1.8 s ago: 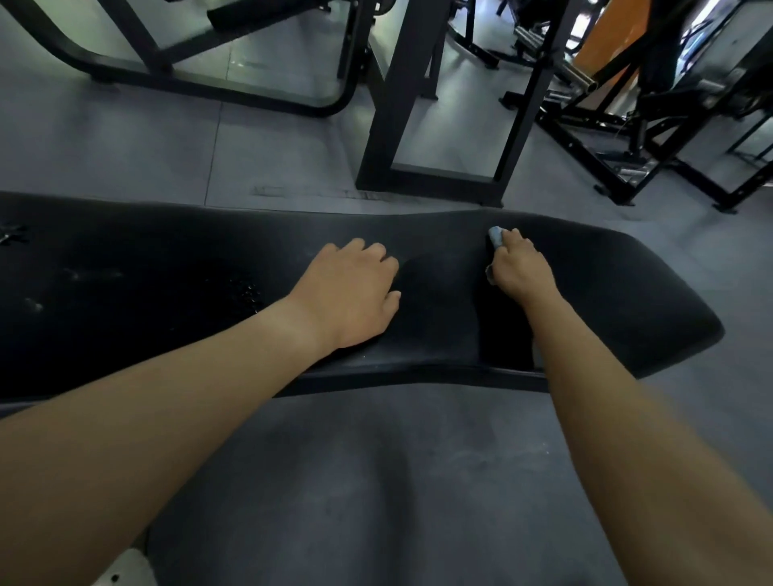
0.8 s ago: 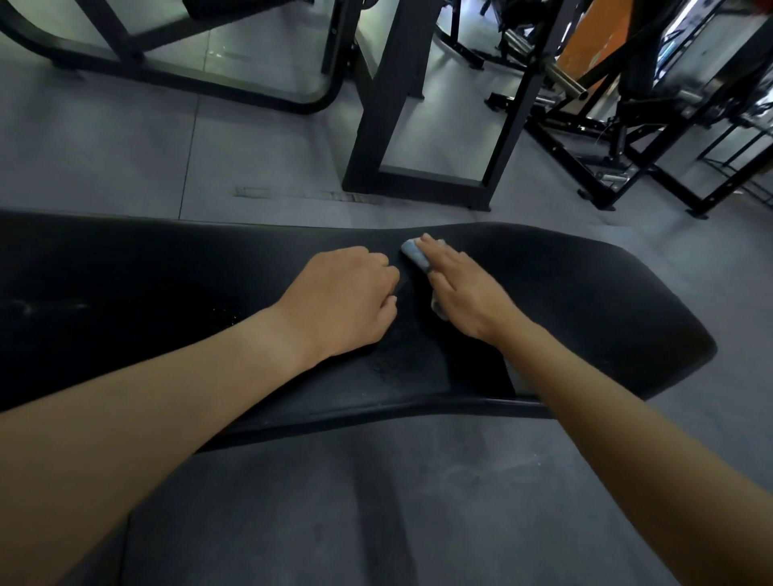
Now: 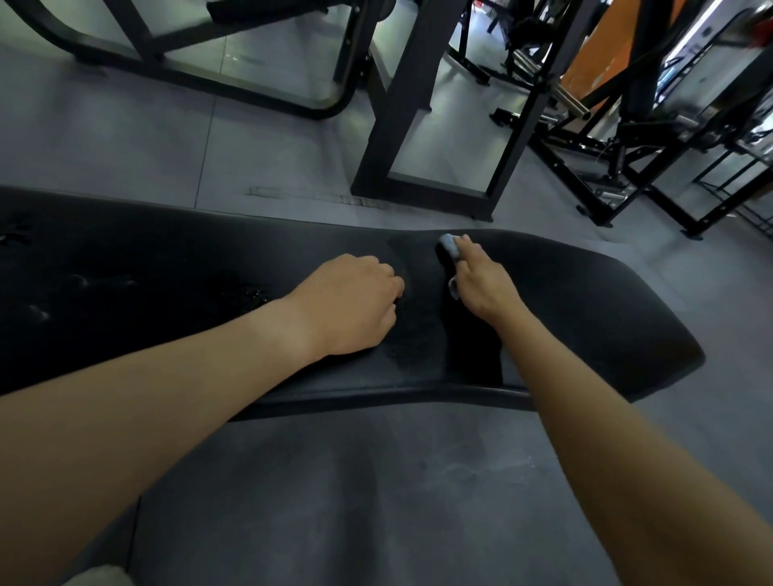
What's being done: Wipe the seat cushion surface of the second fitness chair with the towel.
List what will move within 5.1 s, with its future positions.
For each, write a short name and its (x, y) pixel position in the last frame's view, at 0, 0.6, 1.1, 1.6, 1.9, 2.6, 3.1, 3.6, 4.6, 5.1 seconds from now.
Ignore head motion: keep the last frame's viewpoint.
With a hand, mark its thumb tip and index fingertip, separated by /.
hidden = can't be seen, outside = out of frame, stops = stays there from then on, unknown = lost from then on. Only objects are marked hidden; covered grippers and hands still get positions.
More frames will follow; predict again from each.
small light blue towel: (451, 248) (450, 267) (408, 267) (377, 280) (418, 252) (413, 246) (359, 257) (346, 266) (430, 310) (382, 360)
left hand: (400, 297)/(396, 295) (377, 314)/(386, 305) (359, 305)/(366, 292) (348, 294)/(347, 289) (343, 296)/(342, 291) (347, 291)/(343, 290) (344, 295)/(343, 288) (345, 306)/(344, 289) (334, 366)/(325, 328) (339, 398)/(321, 356)
right hand: (463, 267)/(457, 237) (466, 287)/(457, 261) (428, 295)/(417, 253) (399, 303)/(381, 264) (434, 271)/(423, 242) (427, 258)/(416, 234) (379, 272)/(362, 241) (364, 290)/(352, 251) (441, 336)/(439, 297) (400, 410)/(397, 344)

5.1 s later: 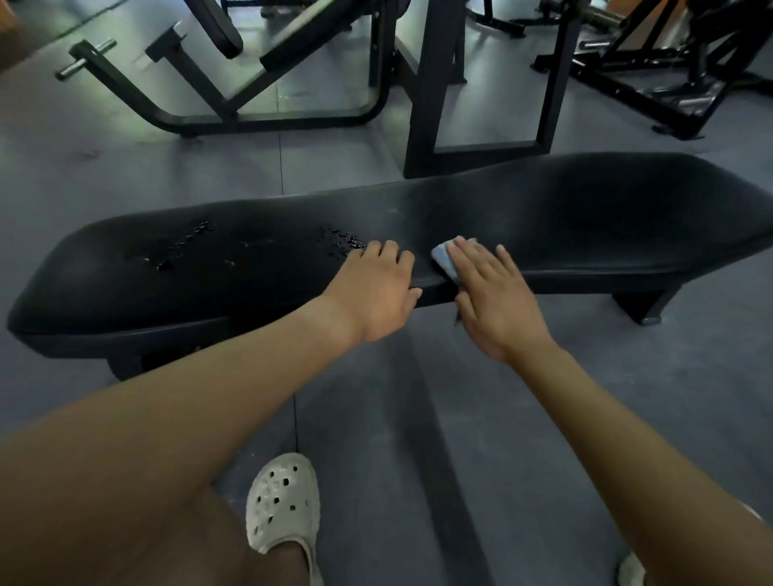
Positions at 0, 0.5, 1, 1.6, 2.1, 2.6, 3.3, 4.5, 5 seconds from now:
small light blue towel: (446, 260) (466, 255) (516, 258) (528, 260) (413, 273) (397, 259) (365, 266) (366, 213) (401, 191)
left hand: (418, 288)/(400, 266) (415, 291)/(398, 262) (411, 292)/(400, 258) (411, 292)/(400, 255) (404, 293)/(398, 259) (355, 282)/(346, 262) (336, 272)/(341, 257) (334, 257)/(330, 244) (329, 257)/(328, 244)
right hand: (466, 292)/(456, 248) (472, 285)/(479, 244) (533, 303)/(541, 249) (543, 307)/(547, 251) (433, 305)/(419, 264) (409, 280)/(409, 247) (384, 281)/(374, 249) (376, 223)/(374, 201) (408, 201)/(408, 185)

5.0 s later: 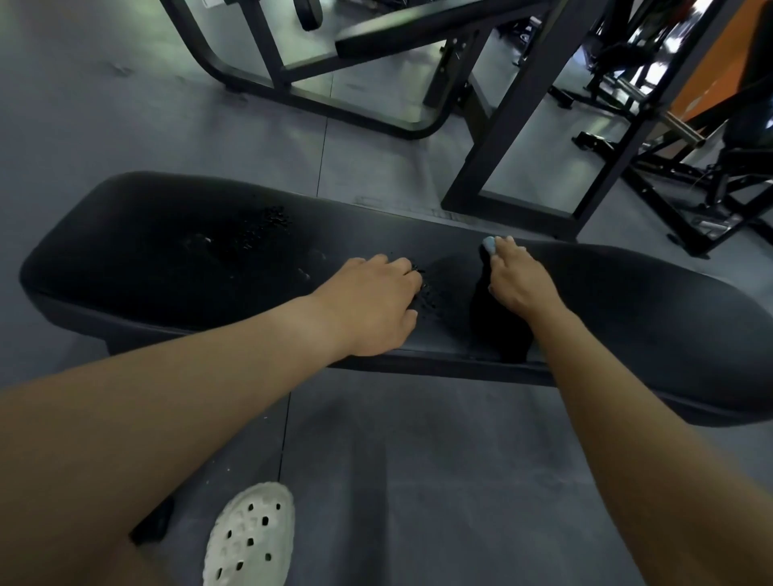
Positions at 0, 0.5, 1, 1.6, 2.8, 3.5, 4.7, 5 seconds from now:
small light blue towel: (490, 245) (467, 238) (424, 245) (411, 304) (413, 233) (390, 263) (454, 329) (363, 320)
left hand: (421, 303)/(415, 285) (416, 303)/(415, 285) (414, 305)/(413, 287) (402, 306)/(396, 283) (397, 288)/(393, 277) (373, 308)/(374, 287) (331, 355)/(363, 328) (322, 375)/(356, 341)
right hand: (498, 260)/(497, 241) (476, 248)/(471, 228) (439, 258)/(431, 229) (424, 324)/(416, 283) (421, 247)/(420, 223) (402, 282)/(399, 249) (455, 371)/(469, 317) (379, 360)/(381, 307)

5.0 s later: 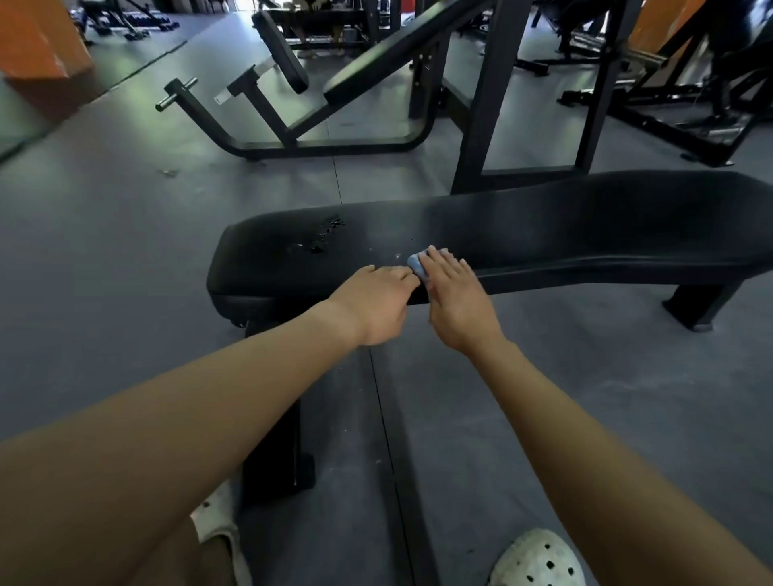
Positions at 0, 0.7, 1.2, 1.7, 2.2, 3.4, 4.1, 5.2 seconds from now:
small light blue towel: (418, 265) (443, 270) (523, 261) (435, 272) (416, 258) (419, 208) (402, 204) (422, 205)
left hand: (402, 301)/(417, 278) (416, 304)/(419, 286) (410, 304)/(415, 287) (401, 304)/(410, 276) (356, 299)/(356, 270) (358, 249)/(361, 241) (351, 250)/(364, 243) (352, 242)/(365, 241)
right hand: (437, 287)/(427, 253) (461, 313)/(451, 264) (515, 287)/(516, 269) (439, 282)/(441, 266) (421, 273)/(428, 261) (428, 216)/(426, 201) (406, 210)/(405, 209) (432, 224)/(428, 197)

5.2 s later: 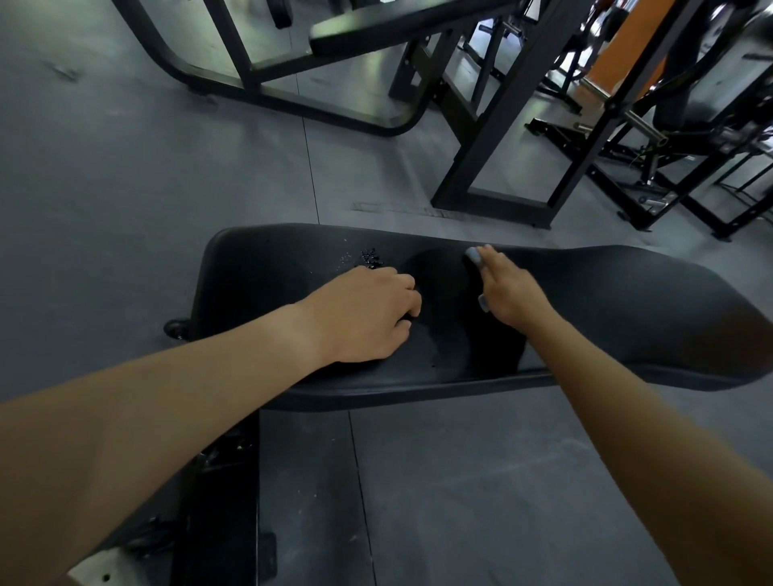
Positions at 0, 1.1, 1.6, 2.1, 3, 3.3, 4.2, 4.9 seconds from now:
small light blue towel: (475, 257) (384, 284) (352, 269) (418, 242) (372, 250) (424, 247) (341, 265) (329, 284)
left hand: (417, 314)/(423, 307) (359, 298)/(366, 282) (334, 296)/(337, 278) (335, 296)/(334, 281) (359, 289)/(348, 272) (357, 289)/(349, 268) (328, 289)/(328, 284) (296, 282)/(293, 266)
right hand: (484, 285)/(481, 248) (405, 301)/(388, 267) (373, 286)/(356, 252) (422, 258)/(417, 243) (388, 268)/(376, 242) (434, 264)/(424, 251) (359, 290)/(345, 264) (353, 301)/(334, 264)

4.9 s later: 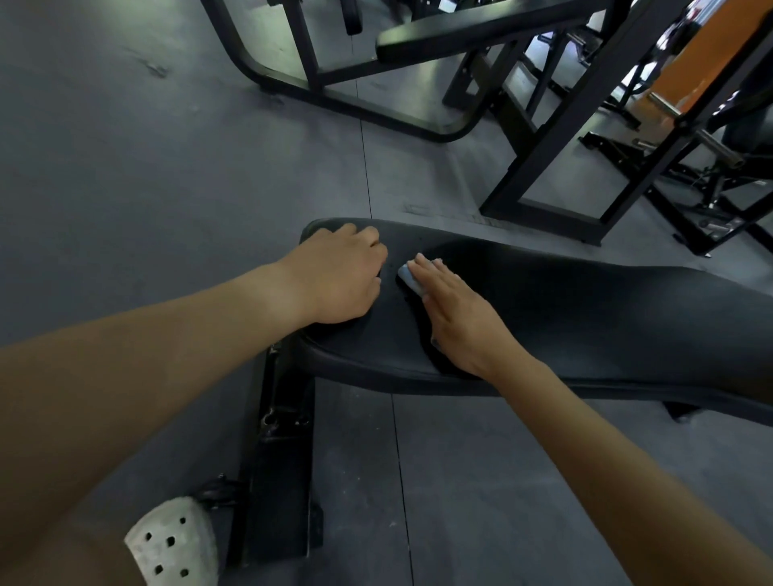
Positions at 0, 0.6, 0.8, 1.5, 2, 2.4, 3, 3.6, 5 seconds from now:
small light blue towel: (409, 278) (415, 256) (419, 254) (410, 274) (401, 290) (441, 273) (515, 308) (515, 340) (490, 348)
left hand: (385, 273)/(379, 258) (394, 270)/(386, 256) (396, 272)/(386, 255) (397, 271)/(388, 256) (394, 276)/(386, 259) (394, 280)/(383, 264) (425, 322)/(421, 304) (442, 332)/(425, 312) (437, 335)/(428, 314)
right hand: (431, 296)/(415, 260) (433, 273)/(422, 244) (437, 266)/(421, 240) (426, 286)/(411, 255) (412, 309)/(405, 271) (452, 289)/(447, 260) (529, 328)/(524, 301) (531, 368)/(522, 331) (501, 379)/(502, 336)

